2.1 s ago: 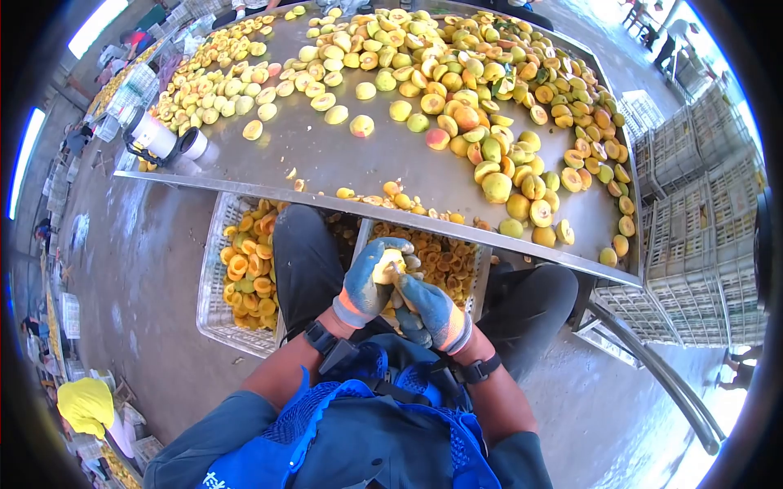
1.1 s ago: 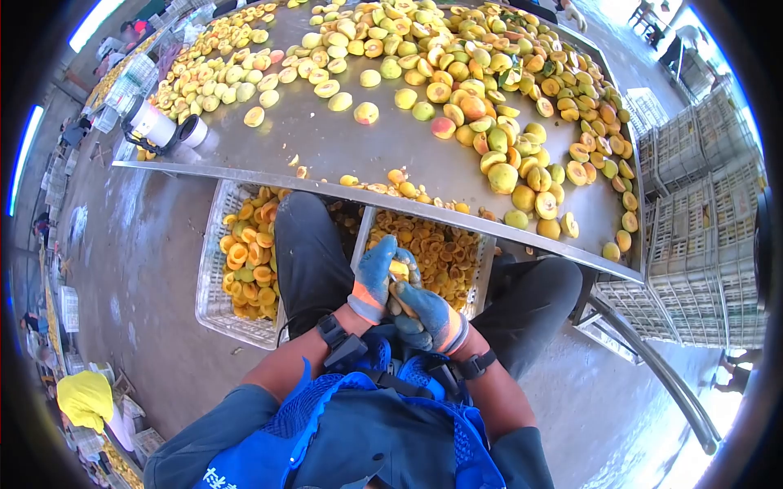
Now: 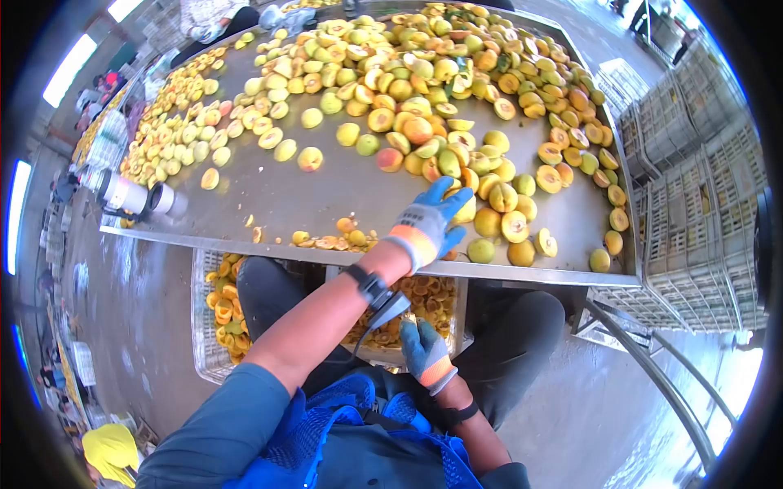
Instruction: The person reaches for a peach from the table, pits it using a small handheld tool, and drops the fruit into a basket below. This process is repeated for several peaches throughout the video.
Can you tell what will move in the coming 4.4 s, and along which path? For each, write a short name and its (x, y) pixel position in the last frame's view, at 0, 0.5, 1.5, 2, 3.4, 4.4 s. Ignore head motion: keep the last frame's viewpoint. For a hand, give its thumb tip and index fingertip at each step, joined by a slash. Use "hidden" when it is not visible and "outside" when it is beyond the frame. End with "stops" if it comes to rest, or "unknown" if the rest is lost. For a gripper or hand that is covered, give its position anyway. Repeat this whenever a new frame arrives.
small metal pitting tool: (409, 318) (412, 291) (360, 323) (365, 323) (400, 310) (416, 299)
yellow peach half: (450, 189) (376, 247) (352, 315) (359, 312) hidden hidden
large yellow peach half: (462, 208) (462, 208) (462, 208) (462, 208) (462, 208) (381, 312)
left hand: (457, 228)/(466, 195) (353, 229)/(388, 229) (331, 293)/(358, 301) (331, 291)/(359, 298) (381, 242)/(375, 228) (377, 299)/(393, 286)
right hand: (404, 327)/(402, 330) (407, 318)/(406, 308) (360, 338)/(364, 328) (363, 338)/(368, 339) (398, 328)/(395, 334) (397, 309)/(404, 306)

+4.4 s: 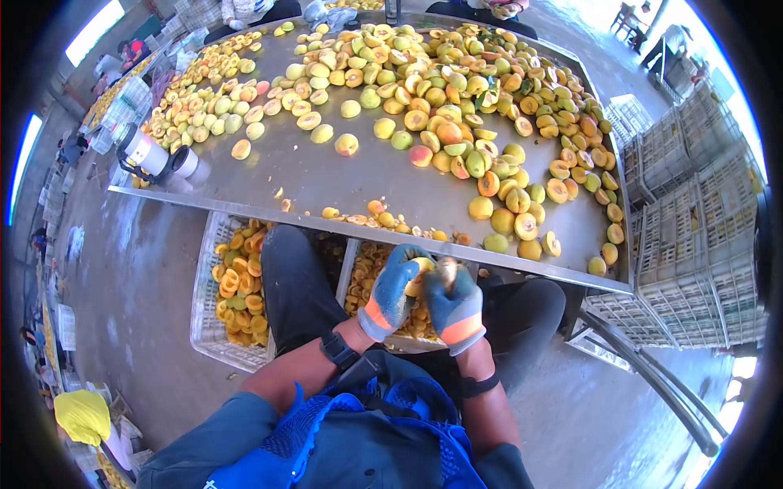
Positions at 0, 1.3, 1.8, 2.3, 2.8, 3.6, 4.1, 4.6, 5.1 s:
small metal pitting tool: (447, 269) (395, 281) (391, 285) (382, 300) (381, 304) (375, 313) (376, 310) (379, 319) (378, 301)
large yellow peach half: (418, 274) (383, 278) (378, 282) (378, 290) (374, 295) (375, 298) (376, 296) (382, 298) (317, 270)
left hand: (413, 264)/(427, 256) (368, 266)/(383, 257) (363, 274)/(380, 265) (369, 264)/(389, 278) (356, 257)/(385, 278) (354, 271)/(378, 287) (353, 270)/(376, 283) (366, 269)/(389, 288) (304, 257)/(320, 248)
right hand: (429, 276)/(434, 276) (392, 295)/(386, 296) (385, 304)/(380, 302) (386, 306)/(375, 323) (385, 307)/(380, 332) (379, 313)/(373, 339) (375, 314)/(372, 336) (387, 313)/(379, 337) (381, 310)/(375, 327)

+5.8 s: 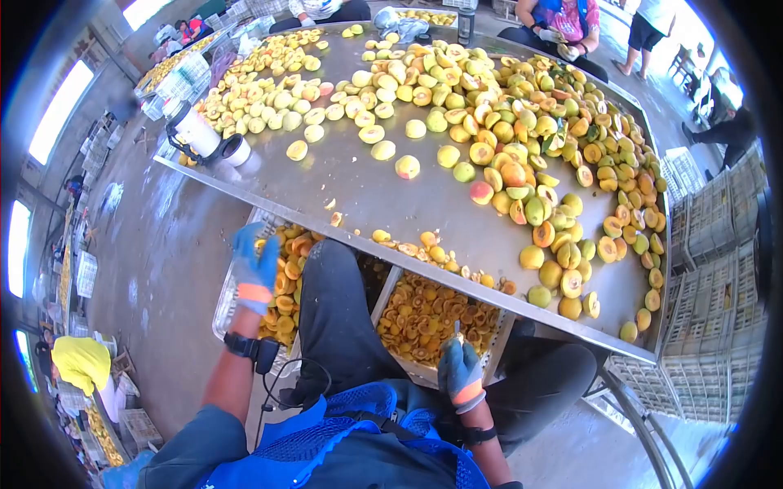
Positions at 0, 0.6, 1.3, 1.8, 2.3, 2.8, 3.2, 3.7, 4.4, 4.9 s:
small metal pitting tool: (458, 331) (467, 334) (433, 302) (419, 322) (413, 330) (410, 346) (414, 352) (409, 349) (433, 334) (430, 351)
blushed yellow peach half: (407, 166) (410, 173) (420, 293) (414, 308) (416, 319) (416, 329) (421, 331) (414, 336) (253, 261) hidden
left hand: (275, 241)/(265, 227) (416, 177)/(412, 159) (399, 276)/(424, 266) (398, 292)/(416, 290) (401, 290)/(421, 305) (409, 302)/(426, 321) (410, 304)/(431, 323) (408, 307)/(427, 328) (259, 257)/(249, 250) (450, 238)/(452, 219)
right hand: (451, 343)/(445, 351) (458, 346)/(457, 351) (432, 317)/(431, 317) (415, 334)/(415, 333) (412, 345)/(404, 350) (421, 347)/(411, 371) (426, 346)/(413, 368) (414, 351)/(407, 373) (428, 346)/(436, 350) (427, 355)/(434, 361)

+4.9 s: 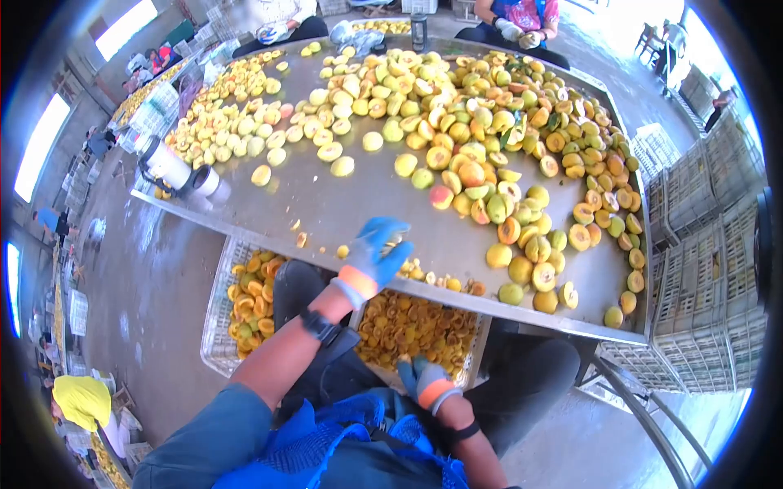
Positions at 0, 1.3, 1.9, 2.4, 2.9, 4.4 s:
small metal pitting tool: (405, 359) (395, 331) (387, 336) (386, 338) (384, 344) (403, 359)
red and yellow peach half: (440, 197) (379, 326) (378, 330) (375, 335) (377, 336) hidden
left hand: (405, 247)/(405, 228) (363, 315)/(387, 304) (365, 315)/(380, 311) (361, 322)/(379, 317) (367, 312)/(388, 323) (272, 268)/(262, 256)
right hand: (401, 364)/(411, 369) (392, 347)/(396, 349) (381, 350)/(388, 349) (380, 352)/(383, 350) (375, 369)/(376, 353) (397, 365)/(406, 370)

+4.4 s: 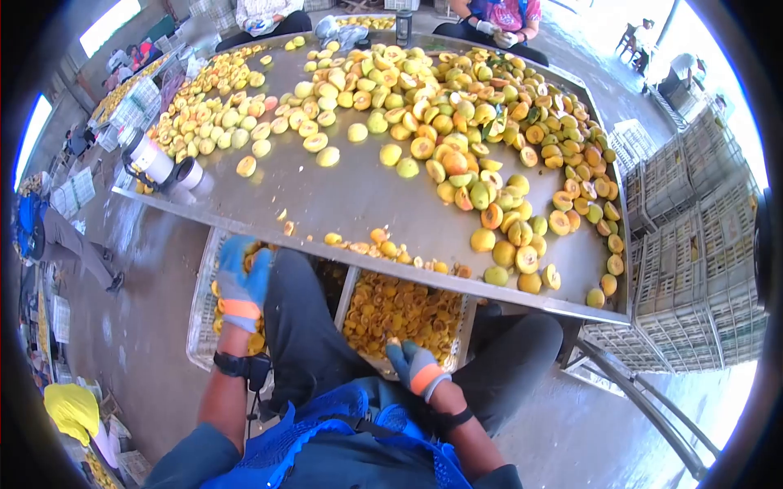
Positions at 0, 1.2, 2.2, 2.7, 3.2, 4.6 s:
small metal pitting tool: (394, 344) (412, 294) (378, 322) (377, 326) (374, 330) (368, 358)
yellow peach half: hidden (388, 275) (370, 314) (368, 317) (369, 320) (370, 335)
left hand: (264, 254)/(254, 242) (362, 261)/(386, 255) (353, 297)/(371, 297) (357, 305)/(371, 300) (358, 302)/(373, 309) (366, 306)/(380, 324)
right hand: (390, 349)/(398, 354) (409, 314)/(405, 316) (372, 348)/(373, 333) (374, 340)/(376, 335) (368, 353)/(369, 343) (371, 358)/(370, 355)

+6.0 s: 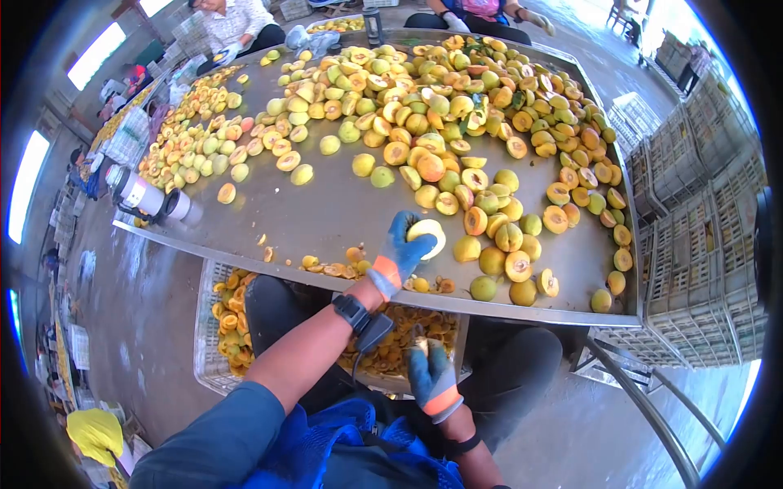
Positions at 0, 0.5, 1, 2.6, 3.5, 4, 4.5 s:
small metal pitting tool: (421, 340) (368, 329) (350, 352) (373, 357) (395, 351) (389, 343) (335, 350)
green-skinned peach half: (426, 237) (334, 333) (326, 353) (205, 309) hidden hidden hidden
yellow peach half: (427, 196) (427, 196) (427, 196) (427, 196) (420, 212) (339, 289) (329, 334)
left hand: (433, 237)/(426, 224) (329, 310)/(353, 296) (317, 323)/(344, 324) (219, 297)/(207, 288) (420, 222)/(422, 205) (315, 270)/(346, 276) (302, 325)/(326, 313)
right hand: (413, 354)/(416, 348) (367, 345)/(367, 342) (346, 367)/(343, 367) (369, 369)/(387, 365) (385, 360)/(398, 351) (382, 360)/(384, 357) (334, 367)/(341, 362)

